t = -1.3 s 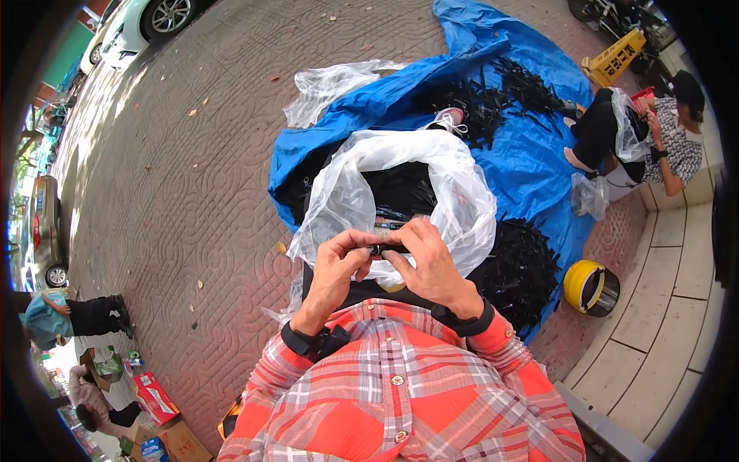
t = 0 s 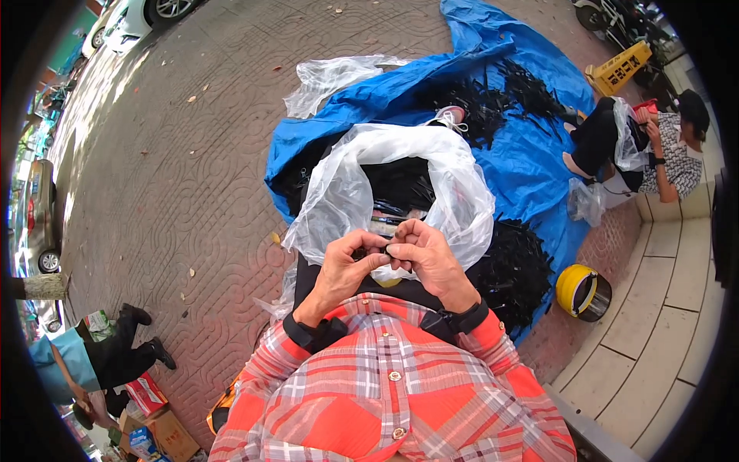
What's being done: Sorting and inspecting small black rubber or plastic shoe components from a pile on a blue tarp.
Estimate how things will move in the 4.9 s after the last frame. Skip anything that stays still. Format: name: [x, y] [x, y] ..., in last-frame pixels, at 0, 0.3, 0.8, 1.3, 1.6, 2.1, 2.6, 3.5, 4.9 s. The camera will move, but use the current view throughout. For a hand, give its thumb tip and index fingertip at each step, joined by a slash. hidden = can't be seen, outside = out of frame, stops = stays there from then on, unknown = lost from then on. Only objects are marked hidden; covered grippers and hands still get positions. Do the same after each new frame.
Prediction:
black strap with metal clasps: [383, 248] [372, 241] [388, 244] [391, 238] [348, 236] [394, 220] hidden hidden hidden
black strap: hidden hidden hidden hidden hidden hidden [399, 202] [363, 249] [354, 243]
small metal clasps: hidden hidden hidden hidden hidden hidden [283, 238] [354, 242] [345, 250]
left hand: [387, 258]/[386, 246] [376, 260]/[379, 248] [382, 222]/[384, 219] [389, 215]/[389, 221] [323, 223]/[325, 227] [271, 177]/[273, 177] [278, 213]/[298, 213] [349, 241]/[355, 233] [364, 244]/[359, 234]
right hand: [393, 247]/[397, 235] [384, 253]/[383, 238] [402, 224]/[391, 233] [395, 225]/[397, 237] [368, 237]/[369, 247] [410, 223]/[407, 218] [395, 209]/[393, 199] [373, 250]/[365, 248] [357, 236]/[369, 233]

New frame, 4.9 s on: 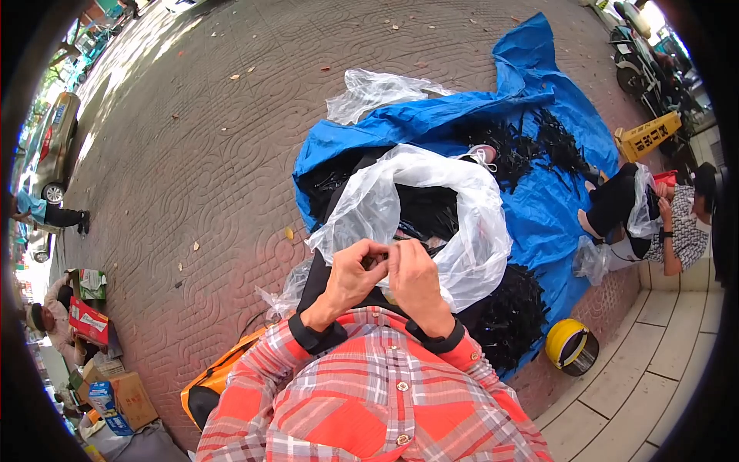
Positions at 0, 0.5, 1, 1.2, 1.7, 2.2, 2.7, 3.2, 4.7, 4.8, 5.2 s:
black strap: [380, 258] [392, 251] [394, 252] [393, 254] [393, 256] [381, 245] [394, 247] [382, 248] hidden hidden hidden
small metal clasps: [369, 262] hidden hidden hidden hidden hidden [383, 248] [366, 254] hidden hidden hidden
left hand: [389, 260]/[387, 250] [393, 259]/[392, 251] [383, 254]/[389, 249] [385, 256]/[388, 251] [385, 259]/[386, 254] [383, 246]/[385, 239] [377, 249]/[388, 239] [386, 259]/[388, 247] [413, 255]/[406, 239] [405, 249]/[400, 244] [397, 238]/[403, 240]
right hand: [385, 251]/[397, 251] [398, 240]/[395, 249] [401, 241]/[394, 251] [400, 242]/[392, 253] [403, 243]/[396, 255] [384, 262]/[388, 245] [405, 266]/[406, 247] [401, 261]/[397, 257] [411, 251]/[400, 262] [409, 246]/[399, 257] [405, 244]/[403, 253]

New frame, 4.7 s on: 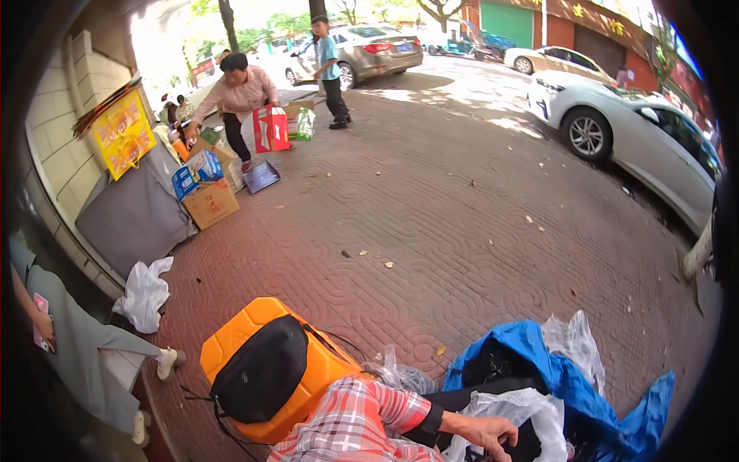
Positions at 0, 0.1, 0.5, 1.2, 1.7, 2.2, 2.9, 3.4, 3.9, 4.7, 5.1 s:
small metal clasps: hidden hidden hidden hidden hidden [505, 386] [499, 440] [493, 446] [488, 453] [488, 435] hidden
left hand: [506, 456]/[509, 445] [506, 450]/[502, 444] [508, 440]/[506, 444] [490, 430]/[489, 428] [512, 345]/[512, 340] [507, 381]/[512, 381] [499, 438]/[504, 437] [494, 446]/[499, 444] [486, 453]/[493, 450] [494, 448]/[498, 442] [498, 450]/[501, 445]
right hand: [506, 454]/[494, 451] [510, 450]/[499, 449] [507, 447]/[498, 450] [483, 444]/[483, 445] [483, 457]/[488, 451] [482, 453]/[488, 448] [487, 461]/[498, 452] [484, 460]/[491, 452] [486, 459]/[480, 459] [505, 446]/[502, 451] [510, 444]/[502, 447]

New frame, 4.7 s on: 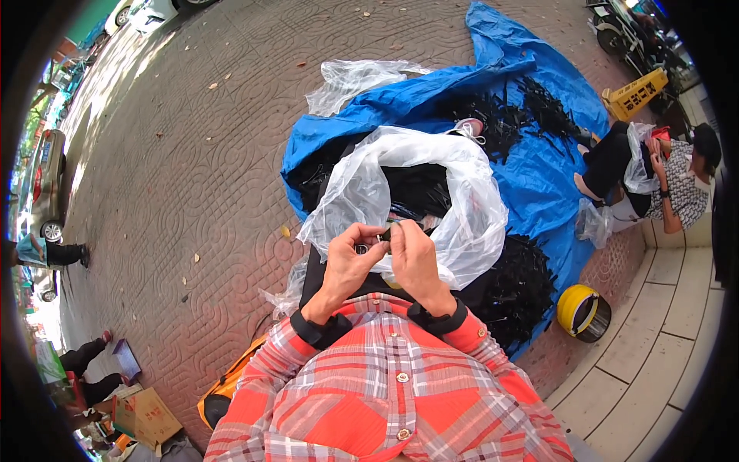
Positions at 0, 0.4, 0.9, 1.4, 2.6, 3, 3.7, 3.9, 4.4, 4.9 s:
black strap: [385, 236] [389, 234] [390, 234] [388, 236] [382, 236] [380, 245] [380, 240] [361, 238] [400, 250] hidden
small metal clasps: [364, 247] hidden hidden hidden [375, 237] hidden hidden hidden hidden hidden
left hand: [386, 245]/[382, 236] [388, 244]/[384, 237] [380, 236]/[384, 232] [379, 238]/[381, 236] [366, 239]/[376, 231] [371, 247]/[377, 241] [384, 251]/[389, 237] [365, 250]/[368, 238] [399, 246]/[400, 240] [395, 248]/[396, 240]
right hand: [389, 232]/[397, 234] [389, 226]/[390, 234] [396, 223]/[391, 235] [397, 222]/[393, 237] [390, 245]/[391, 228] [385, 252]/[389, 240] [394, 249]/[390, 250] [373, 243]/[361, 237] [405, 231]/[399, 246] [399, 237]/[399, 234]

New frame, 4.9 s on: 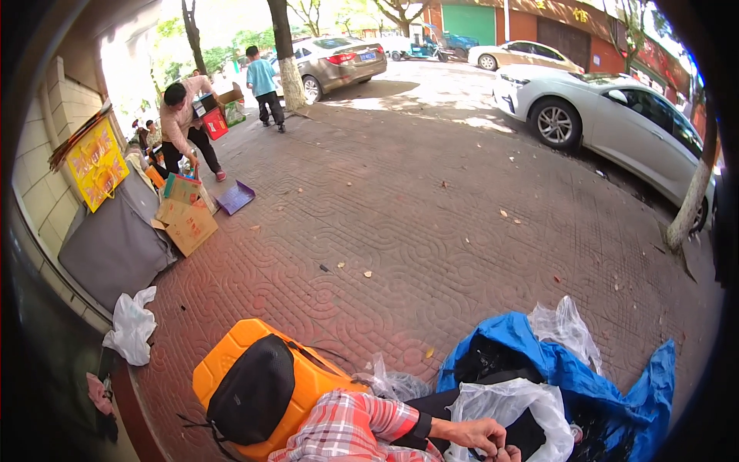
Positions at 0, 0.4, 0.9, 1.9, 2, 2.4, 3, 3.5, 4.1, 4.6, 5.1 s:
black strap: hidden hidden hidden [481, 433] [484, 431] [476, 457] hidden hidden hidden hidden hidden
black strap: hidden hidden hidden hidden hidden hidden hidden [503, 445] [494, 446] [497, 448] [490, 458]
small metal clasps: hidden hidden hidden hidden hidden [493, 353] [464, 359] [487, 432] [489, 432] [498, 441] hidden
left hand: [493, 453]/[497, 449] [493, 461]/[503, 454] [498, 451]/[502, 449] [481, 433]/[482, 432] [486, 414]/[487, 413] [492, 351]/[492, 351] [477, 353]/[483, 357] [491, 428]/[495, 430] [490, 430]/[494, 430] [498, 439]/[500, 438] [491, 451]/[496, 448]
right hand: [505, 450]/[503, 449] [504, 452]/[488, 456] [498, 455]/[491, 458] [481, 450]/[482, 445] [482, 447]/[484, 443] outside [480, 456]/[483, 451] [489, 461]/[508, 445] [488, 458]/[499, 450] [484, 459]/[493, 454] [493, 460]/[489, 458]

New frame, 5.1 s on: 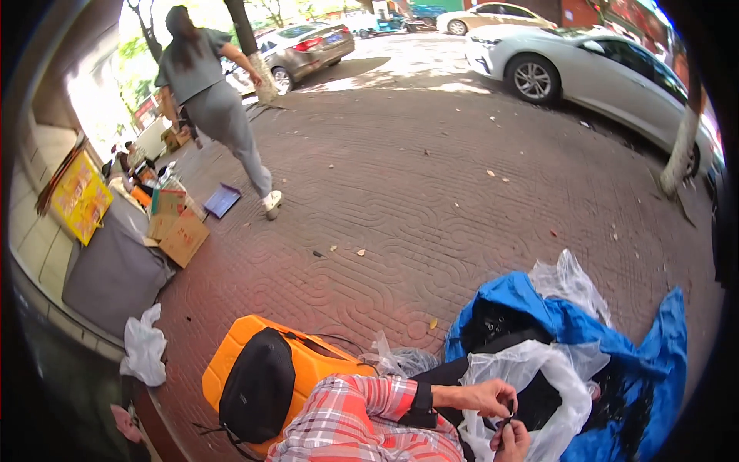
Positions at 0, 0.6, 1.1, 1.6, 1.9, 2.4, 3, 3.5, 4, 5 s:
black strap: [507, 423] hidden hidden hidden [519, 395] [512, 408] [509, 402] [518, 400] [517, 403] hidden
left hand: [506, 416]/[511, 411] [515, 415]/[517, 409] [521, 407]/[522, 401] [518, 416]/[520, 411] [517, 394]/[521, 392] [509, 404]/[512, 404] [511, 405]/[510, 404] [512, 394]/[519, 396] [508, 398]/[515, 398] [515, 417]/[522, 411]
right hand: [510, 425]/[506, 422] [513, 415]/[511, 419] [522, 398]/[529, 399] [525, 401]/[521, 406] [528, 393]/[519, 396] [525, 405]/[515, 409] [512, 404]/[511, 409] [508, 414]/[522, 405] [502, 419]/[514, 408] [526, 414]/[521, 409]

